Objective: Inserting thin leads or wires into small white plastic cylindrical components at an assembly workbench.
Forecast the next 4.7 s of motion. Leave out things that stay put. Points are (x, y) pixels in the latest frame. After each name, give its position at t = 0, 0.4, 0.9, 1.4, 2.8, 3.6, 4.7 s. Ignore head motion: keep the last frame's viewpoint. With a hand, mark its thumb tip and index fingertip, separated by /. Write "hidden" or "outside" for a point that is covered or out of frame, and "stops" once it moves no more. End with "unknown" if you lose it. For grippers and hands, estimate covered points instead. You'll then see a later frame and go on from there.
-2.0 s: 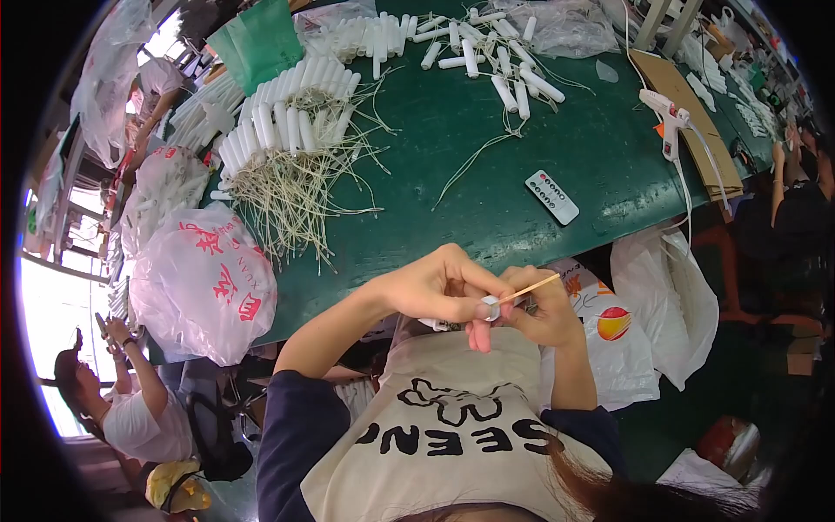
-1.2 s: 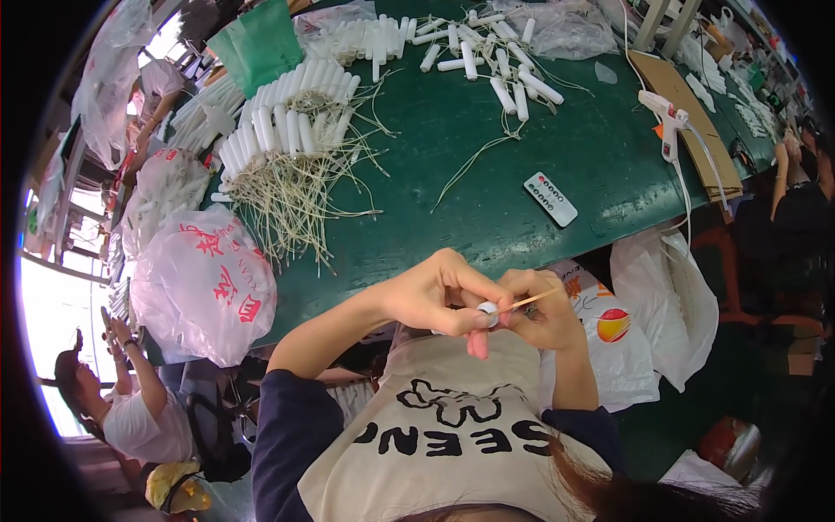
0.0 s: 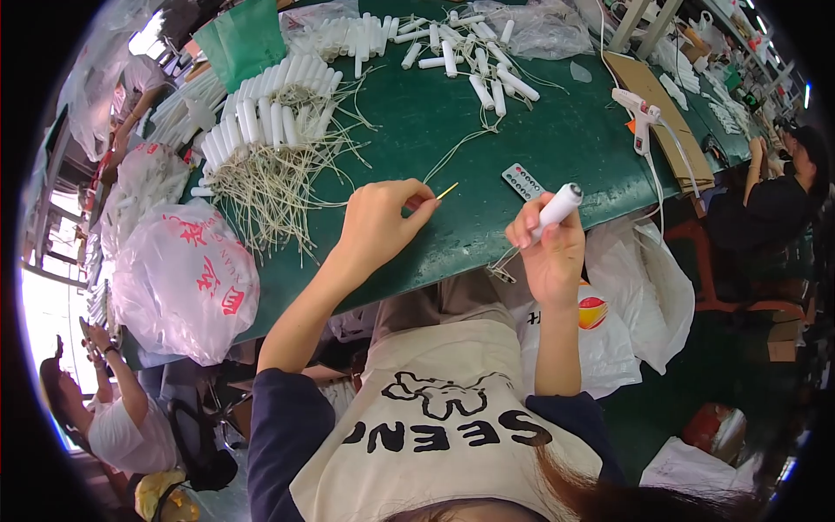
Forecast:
white plastic tube with wires: (556, 210) (518, 226) (475, 250) (481, 245) (486, 260) (475, 259) (421, 277)
brass rod with white pointed tip: (440, 196) (433, 204) (424, 214) stops
left hand: (434, 204)/(428, 199) (451, 183)/(473, 205) (474, 211)/(476, 252) (462, 207)/(474, 238) (476, 224)/(480, 270) (460, 224)/(462, 265) (428, 315)/(430, 271)
right hand: (552, 230)/(540, 193) (511, 236)/(516, 205) (487, 259)/(481, 235) (489, 255)/(483, 230) (493, 265)/(480, 247) (489, 273)/(462, 253) (456, 323)/(432, 240)

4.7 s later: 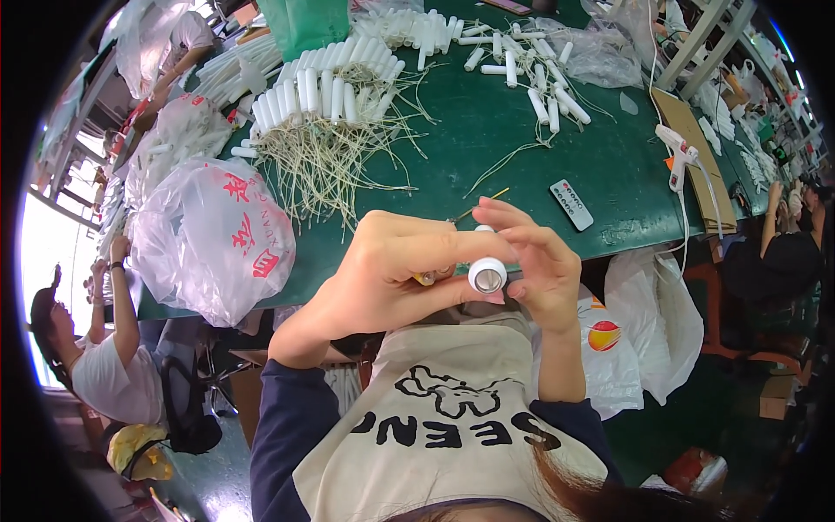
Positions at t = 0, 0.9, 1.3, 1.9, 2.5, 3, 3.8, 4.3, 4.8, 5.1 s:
white plastic tube with wires: (487, 264) (489, 263) (485, 264) (270, 218) (51, 277) (67, 390) hidden hidden hidden hidden
left hand: (489, 300)/(502, 258) (492, 300)/(505, 259) (487, 298)/(500, 258) (199, 204)/(241, 170) unknown
right hand: (511, 312)/(497, 232) (516, 304)/(504, 230) (519, 301)/(509, 229) (542, 238)/(537, 220) (523, 229)/(514, 225) (508, 239)/(497, 235) (483, 282)/(478, 281) (464, 307)/(458, 304) (455, 305)/(450, 300) (457, 305)/(452, 299)

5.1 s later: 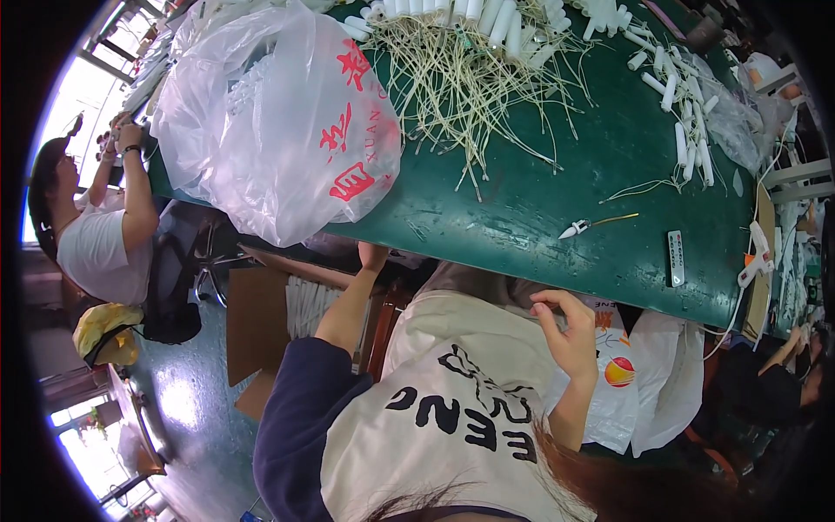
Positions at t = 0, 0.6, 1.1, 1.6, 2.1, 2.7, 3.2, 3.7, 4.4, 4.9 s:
left hand: (386, 231)/(381, 227) (372, 228)/(368, 228) (366, 224)/(365, 224) (375, 227)/(373, 228) (375, 233)/(375, 230) (391, 238)/(388, 231) (412, 250)/(409, 244) (408, 264)/(407, 257) (405, 261)/(403, 254) (527, 331)/(527, 320)
right hand: (541, 307)/(538, 298) (537, 307)/(536, 299) (537, 307)/(536, 298) (535, 308)/(534, 299) (536, 305)/(534, 297) (540, 316)/(539, 310) (538, 321)/(538, 315) (534, 324)/(535, 318) (541, 327)/(544, 320) (621, 329)/(624, 322)

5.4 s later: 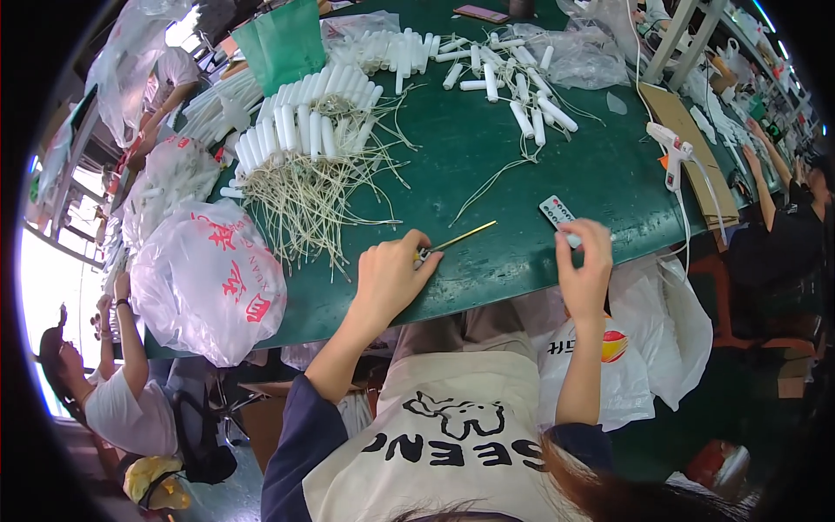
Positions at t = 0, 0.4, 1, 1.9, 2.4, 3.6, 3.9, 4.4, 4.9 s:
yellow battery: (423, 253) (435, 230) (459, 184) hidden hidden (475, 192) (479, 199) (474, 195) (431, 184)
white plastic tube with wires: (538, 127) (538, 127) (520, 159) (528, 190) (539, 191) (539, 201) (547, 192) (529, 213) (530, 202)
white plastic tube with wires: (522, 119) (522, 119) (520, 119) (509, 143) stops
left hand: (439, 256)/(424, 245) (476, 219)/(451, 203) (496, 188)/(490, 203) (494, 210)/(514, 197) (497, 205)/(498, 197) (503, 206)/(493, 197) (508, 211)/(501, 201) (500, 207)/(494, 199) (472, 152)/(468, 147)
right hand: (559, 238)/(563, 230) (557, 228)/(569, 211) (551, 215)/(532, 219) (521, 209)/(504, 205) (521, 212)/(512, 204) (527, 226)/(528, 217) (521, 212)/(520, 205) (536, 196)/(536, 193) (526, 196)/(534, 182)

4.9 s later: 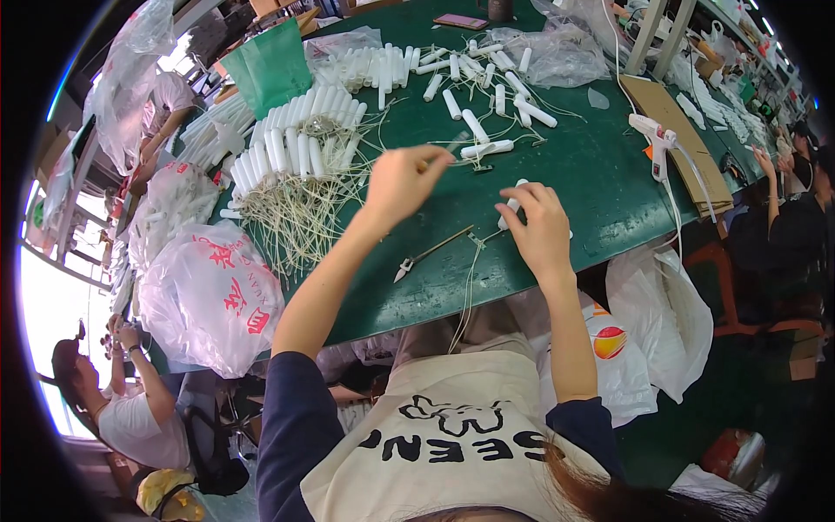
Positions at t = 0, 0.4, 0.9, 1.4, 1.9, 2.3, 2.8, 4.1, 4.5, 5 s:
brass rod with white pointed tip: (432, 251) (432, 251) (432, 251) (432, 251) (432, 251) (432, 251) (454, 236) (474, 269) (469, 288) (471, 312)
yellow battery: (414, 196) (383, 191) (395, 204) (452, 258) (445, 259) (438, 260) hidden hidden hidden hidden
white plastic tube with wires: (513, 205) (510, 197) (530, 218) (479, 281) (479, 288) (475, 277) (491, 269) (496, 280) (484, 296) (478, 314)
left hand: (449, 162)/(445, 157) (397, 196)/(410, 171) (392, 198)/(409, 177) (453, 233)/(460, 197) (459, 253)/(465, 226) (438, 227)/(465, 204) (445, 238)/(433, 228) (480, 265)/(491, 258) (474, 290)/(491, 297) (472, 313)/(490, 318)
right hand: (504, 200)/(511, 185) (497, 210)/(521, 198) (534, 238)/(526, 230) (490, 304)/(482, 282) (481, 297)/(478, 277) (487, 296)/(481, 276) (500, 290)/(493, 271) (506, 295)/(502, 275) (530, 254)/(533, 238) (539, 222)/(558, 205)

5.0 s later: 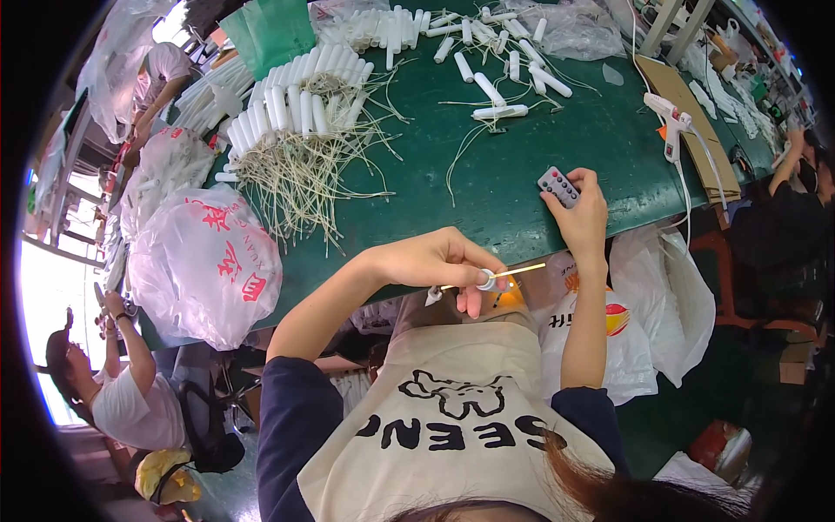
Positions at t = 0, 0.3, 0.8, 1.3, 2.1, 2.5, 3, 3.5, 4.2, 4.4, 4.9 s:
brass rod with white pointed tip: (483, 278) (479, 279) (478, 284) (479, 284) (472, 277) (461, 261) (468, 200) (487, 192) stops
small remote control: (558, 188) (571, 217) (561, 221) (560, 289) (552, 181) (557, 191) stops
yellow battery: hidden hidden hidden hidden hidden hidden hidden hidden (450, 216) (432, 211) hidden
white plastic tube with wires: (491, 281) (486, 281) (484, 285) (480, 284) (479, 279) (489, 259) (541, 242) (499, 240) (507, 216) (463, 218) hidden
left hand: (485, 279)/(502, 285) (485, 281)/(502, 287) (483, 285)/(500, 294) (478, 286)/(496, 292) (472, 277)/(487, 285) (479, 252)/(497, 262) (467, 209)/(465, 193) (499, 200)/(501, 243) (479, 226)/(490, 208) (462, 217)/(471, 206) (312, 78)/(283, 101)
right hand: (551, 189)/(571, 174) (564, 206)/(558, 211) (564, 203)/(560, 228) (550, 277)/(561, 301) (551, 172)/(565, 172) (496, 288)/(493, 253) (544, 250)/(549, 232) (529, 249)/(520, 226) (510, 227)/(515, 205) (466, 248)/(478, 220) (516, 231)/(520, 226)

